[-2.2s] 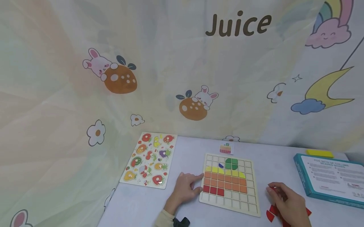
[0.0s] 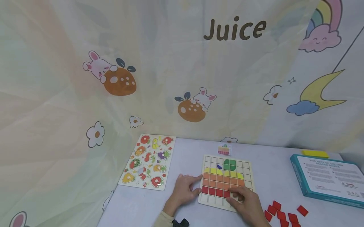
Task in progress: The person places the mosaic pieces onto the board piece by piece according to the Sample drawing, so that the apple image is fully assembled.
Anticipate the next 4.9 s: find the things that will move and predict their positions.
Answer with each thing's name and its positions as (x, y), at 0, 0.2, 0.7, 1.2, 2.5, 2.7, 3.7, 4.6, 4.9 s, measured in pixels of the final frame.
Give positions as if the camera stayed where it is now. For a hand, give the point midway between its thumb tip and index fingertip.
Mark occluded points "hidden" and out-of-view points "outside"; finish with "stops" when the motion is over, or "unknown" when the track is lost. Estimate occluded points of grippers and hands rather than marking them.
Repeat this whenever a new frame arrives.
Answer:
red square mosaic tile: (277, 206) (277, 206) (277, 206) (277, 206) (263, 191) (254, 190) (235, 195) stops
right hand: (229, 196) (229, 196) (242, 195) (274, 209) (264, 191) (256, 192) (237, 197) (237, 196) (251, 196)

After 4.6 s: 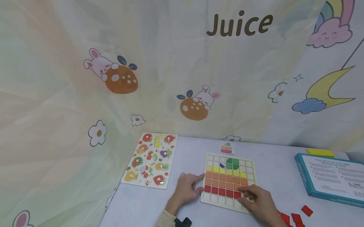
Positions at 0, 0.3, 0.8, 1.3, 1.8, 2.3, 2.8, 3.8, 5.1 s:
red square mosaic tile: (275, 211) (275, 211) (275, 211) (275, 211) (274, 210) (271, 205) (270, 199) (247, 197) (245, 197)
right hand: (240, 195) (255, 195) (279, 216) (279, 217) (275, 216) (271, 210) (269, 198) (249, 198) (260, 202)

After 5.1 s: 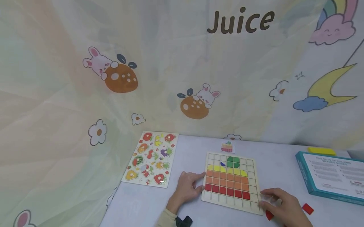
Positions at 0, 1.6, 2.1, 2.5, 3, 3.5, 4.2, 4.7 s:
red quarter-circle mosaic tile: (269, 215) (269, 205) (256, 192) (234, 189) (210, 194) stops
right hand: (260, 200) (272, 210) (259, 195) (236, 190) (211, 198) (209, 199) (209, 198) (229, 190)

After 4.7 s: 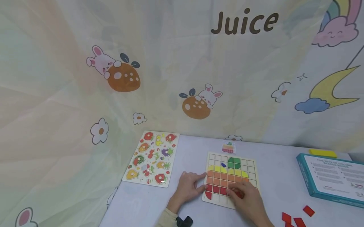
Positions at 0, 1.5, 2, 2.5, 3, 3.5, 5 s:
red square mosaic tile: (287, 218) (283, 212) (252, 197) (225, 196) (215, 198) stops
right hand: (230, 190) (283, 213) (254, 198) (227, 198) (217, 202) (218, 201) unknown

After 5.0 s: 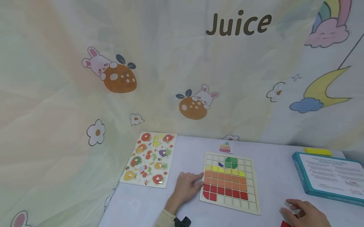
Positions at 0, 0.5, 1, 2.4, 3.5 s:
red square mosaic tile: hidden hidden (289, 209) (226, 198) (221, 199)

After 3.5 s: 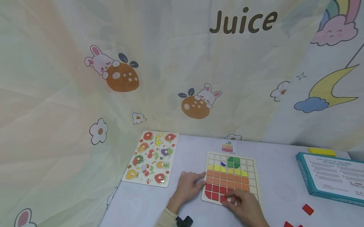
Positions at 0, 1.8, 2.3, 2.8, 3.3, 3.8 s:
red square mosaic tile: (300, 226) hidden hidden (281, 211) (251, 201) (234, 200)

